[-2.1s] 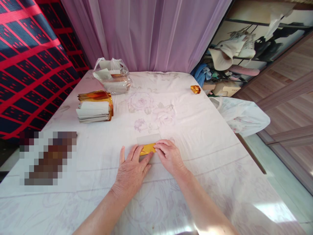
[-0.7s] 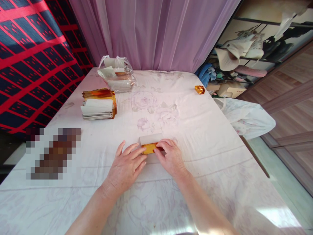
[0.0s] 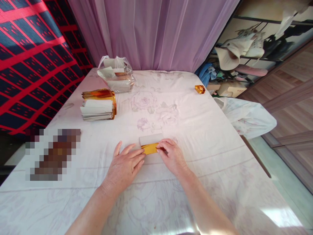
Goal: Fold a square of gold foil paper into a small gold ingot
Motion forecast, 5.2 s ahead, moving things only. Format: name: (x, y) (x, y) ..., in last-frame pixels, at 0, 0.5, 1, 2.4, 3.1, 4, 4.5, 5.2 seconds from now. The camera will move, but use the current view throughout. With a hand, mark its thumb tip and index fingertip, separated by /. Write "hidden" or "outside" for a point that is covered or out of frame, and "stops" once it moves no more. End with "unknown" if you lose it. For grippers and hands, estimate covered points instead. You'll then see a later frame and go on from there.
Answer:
left hand: (143, 159)/(147, 156) (143, 159)/(145, 157) (141, 158)/(143, 159) (142, 154)/(146, 151) (144, 153)/(146, 151) stops
right hand: (159, 149)/(156, 149) (160, 148)/(155, 148) (158, 149)/(156, 149) (153, 153)/(150, 151) (154, 153)/(149, 148) (153, 154)/(150, 153) (154, 152)/(153, 155) (153, 150)/(154, 155)

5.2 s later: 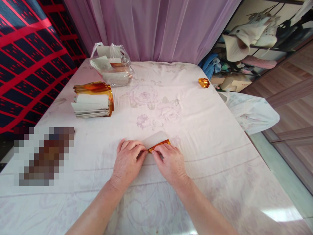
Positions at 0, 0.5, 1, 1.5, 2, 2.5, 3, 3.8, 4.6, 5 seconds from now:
left hand: (145, 150)/(146, 152) (146, 160)/(151, 152) (147, 160)/(150, 152) (147, 160)/(150, 151) (146, 160)/(149, 151) (146, 160)/(149, 151) (146, 160)/(149, 150) (145, 158)/(149, 150) (146, 159)/(151, 152) (141, 156)/(146, 150)
right hand: (154, 150)/(155, 154) (154, 149)/(156, 154) (154, 149)/(156, 154) (154, 148)/(156, 153) (155, 148)/(156, 153) (154, 148)/(156, 153) (154, 148)/(156, 153) (155, 149)/(155, 151) (156, 161)/(152, 152) (156, 161)/(152, 152)

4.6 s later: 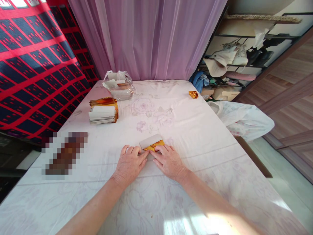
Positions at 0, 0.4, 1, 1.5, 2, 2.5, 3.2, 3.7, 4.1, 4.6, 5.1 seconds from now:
left hand: (144, 158)/(149, 152) (140, 155)/(144, 150) (146, 159)/(149, 152) (141, 156)/(145, 151) (144, 157)/(147, 150) (147, 160)/(150, 152) (148, 159)/(150, 152) (147, 151)/(148, 149) (144, 150)/(146, 147) (147, 158)/(150, 152) (147, 162)/(151, 154)
right hand: (153, 160)/(150, 152) (153, 160)/(150, 152) (153, 159)/(150, 152) (153, 158)/(150, 152) (153, 158)/(150, 152) (156, 157)/(151, 152) (164, 152)/(158, 145) (166, 151)/(158, 144) (161, 151)/(156, 147) (156, 153)/(153, 153) (158, 155)/(156, 155)

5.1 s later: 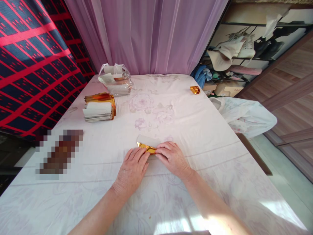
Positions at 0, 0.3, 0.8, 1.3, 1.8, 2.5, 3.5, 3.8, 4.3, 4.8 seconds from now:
left hand: (146, 161)/(149, 153) (148, 164)/(150, 155) (149, 163)/(149, 153) (152, 165)/(153, 153) (152, 164)/(153, 152) (152, 165)/(152, 153) (152, 164)/(152, 153) (152, 164)/(152, 153) (152, 165)/(152, 153) (149, 163)/(152, 153)

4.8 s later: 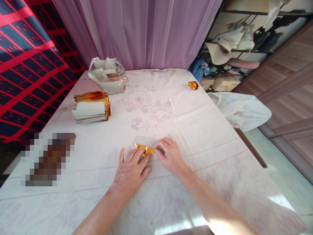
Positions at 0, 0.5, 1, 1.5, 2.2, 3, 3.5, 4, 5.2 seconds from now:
left hand: (148, 165)/(151, 154) (145, 164)/(149, 156) (144, 164)/(149, 156) (144, 164)/(149, 156) (144, 163)/(149, 156) (139, 158)/(144, 154) (139, 155)/(140, 151) (139, 154)/(141, 151) (139, 154)/(143, 152)
right hand: (157, 150)/(155, 149) (155, 150)/(155, 149) (151, 148)/(154, 147) (152, 144)/(154, 146) (159, 145)/(155, 145) (155, 155)/(151, 151) (157, 156)/(151, 151) (155, 157)/(150, 151) (155, 153)/(150, 151)

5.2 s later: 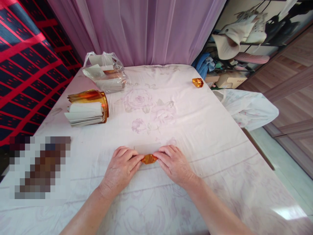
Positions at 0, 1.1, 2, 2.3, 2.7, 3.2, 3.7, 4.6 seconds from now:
left hand: (140, 160)/(145, 157) (139, 158)/(139, 161) (139, 157)/(137, 162) (139, 157)/(137, 162) (140, 158)/(136, 163) (139, 157)/(144, 157) stops
right hand: (157, 158)/(152, 155) (159, 154)/(157, 157) (158, 152)/(157, 155) (158, 152)/(157, 155) (158, 152)/(157, 155) (160, 153)/(155, 154) (151, 155)/(155, 155) (162, 155)/(158, 156)

